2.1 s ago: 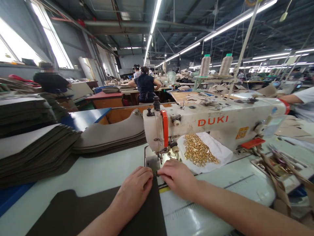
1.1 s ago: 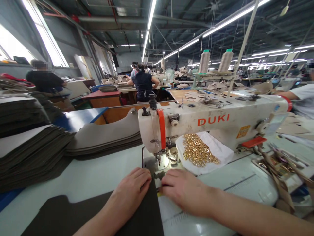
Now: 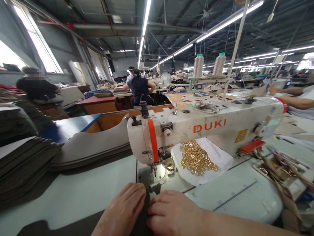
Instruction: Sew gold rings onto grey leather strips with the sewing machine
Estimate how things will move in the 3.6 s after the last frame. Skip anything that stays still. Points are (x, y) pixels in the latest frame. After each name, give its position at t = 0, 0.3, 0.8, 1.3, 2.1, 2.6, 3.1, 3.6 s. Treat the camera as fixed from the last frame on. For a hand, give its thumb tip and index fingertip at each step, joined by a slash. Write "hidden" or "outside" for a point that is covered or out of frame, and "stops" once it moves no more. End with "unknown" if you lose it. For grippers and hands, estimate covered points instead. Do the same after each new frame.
dark grey leather panel: (86, 229) (86, 229) (80, 233) outside (100, 202) (102, 201) (95, 209) (94, 207)
left hand: (143, 194)/(149, 196) (144, 195)/(149, 197) (143, 193)/(150, 196) (139, 199)/(149, 198) (150, 175)/(157, 176) (151, 174)/(156, 174) (148, 178)/(155, 176) (146, 184)/(155, 178)
right hand: (148, 231)/(152, 227) (148, 229)/(151, 227) (148, 225)/(148, 215) (150, 216)/(147, 210) (160, 190)/(159, 190) (161, 188)/(161, 190) (159, 192)/(159, 191) (159, 195)/(158, 193)

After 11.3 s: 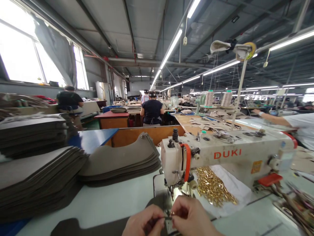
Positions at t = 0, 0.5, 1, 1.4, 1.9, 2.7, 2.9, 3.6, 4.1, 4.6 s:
dark grey leather panel: (105, 229) (105, 229) (105, 229) (105, 229) (105, 229) (105, 229) (105, 229) (105, 229) outside outside
small gold ring: (168, 214) (166, 211) (167, 215) (167, 220) (166, 225) (167, 218) (167, 218) (167, 221) (163, 218) hidden
short grey leather strip: hidden hidden (165, 215) (165, 219) (162, 228) (165, 221) (166, 221) (169, 221) (168, 219) (170, 218)
right hand: (171, 222)/(172, 221) (170, 217)/(166, 218) (172, 223)/(168, 219) (164, 224)/(168, 222) (164, 225)/(167, 226) (169, 225)/(170, 224) (169, 225)/(170, 223) (175, 225)/(174, 227) (173, 222)/(171, 223) (171, 216)/(172, 223)

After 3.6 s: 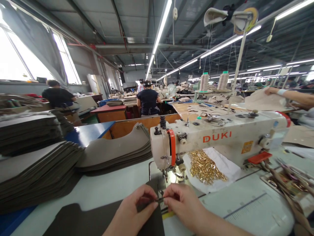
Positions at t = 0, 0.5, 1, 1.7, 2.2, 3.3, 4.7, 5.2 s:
dark grey leather panel: (98, 221) (104, 227) (104, 233) (105, 231) (108, 231) (111, 221) (112, 215) (112, 215)
left hand: (154, 200)/(154, 199) (156, 210)/(158, 196) (159, 197)/(163, 202) (159, 196)/(163, 203) (160, 195)/(163, 201) stops
right hand: (167, 202)/(165, 204) (165, 200)/(163, 201) (164, 196)/(164, 201) (170, 200)/(170, 203) (171, 199)/(170, 203) (166, 224)/(168, 221) (163, 233)/(166, 222) (164, 232)/(166, 223)

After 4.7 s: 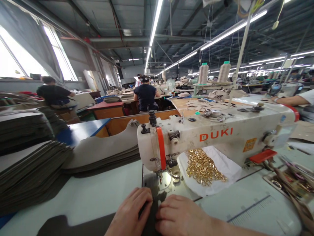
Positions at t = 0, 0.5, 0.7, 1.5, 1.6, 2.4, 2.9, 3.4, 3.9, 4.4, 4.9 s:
dark grey leather panel: (93, 227) (92, 229) (92, 231) (95, 228) (95, 229) outside outside outside (91, 235) (96, 229) (97, 228)
left hand: (151, 200)/(152, 209) (152, 200)/(154, 209) (153, 199)/(154, 209) (153, 199)/(155, 207) (153, 199)/(155, 207) (152, 200)/(155, 209) (144, 207)/(158, 205) (150, 203)/(157, 206) (153, 201)/(157, 207) stops
right hand: outside/(159, 230) outside/(158, 231) outside/(158, 231) outside/(159, 232) outside/(159, 233) (158, 231)/(155, 216) (158, 230)/(155, 217) (160, 235)/(157, 214) (158, 234)/(156, 215) (157, 234)/(158, 220) (158, 233)/(158, 221)

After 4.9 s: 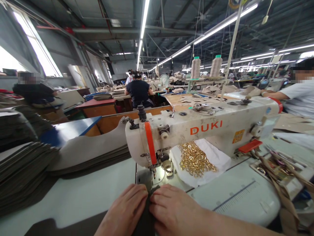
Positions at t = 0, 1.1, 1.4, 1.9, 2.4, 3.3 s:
dark grey leather panel: (86, 228) (88, 221) (97, 205) (101, 200) (100, 200) (96, 205)
short grey leather strip: hidden (153, 187) (154, 178) stops
left hand: (145, 197)/(150, 200) (146, 189)/(156, 189) (148, 179)/(156, 181) (150, 175)/(155, 177) (151, 174)/(154, 176) (145, 190)/(155, 181)
right hand: (151, 226)/(151, 214) (158, 204)/(157, 200) (159, 194)/(157, 192) (160, 190)/(159, 189) (160, 190)/(159, 190) (158, 201)/(158, 199)

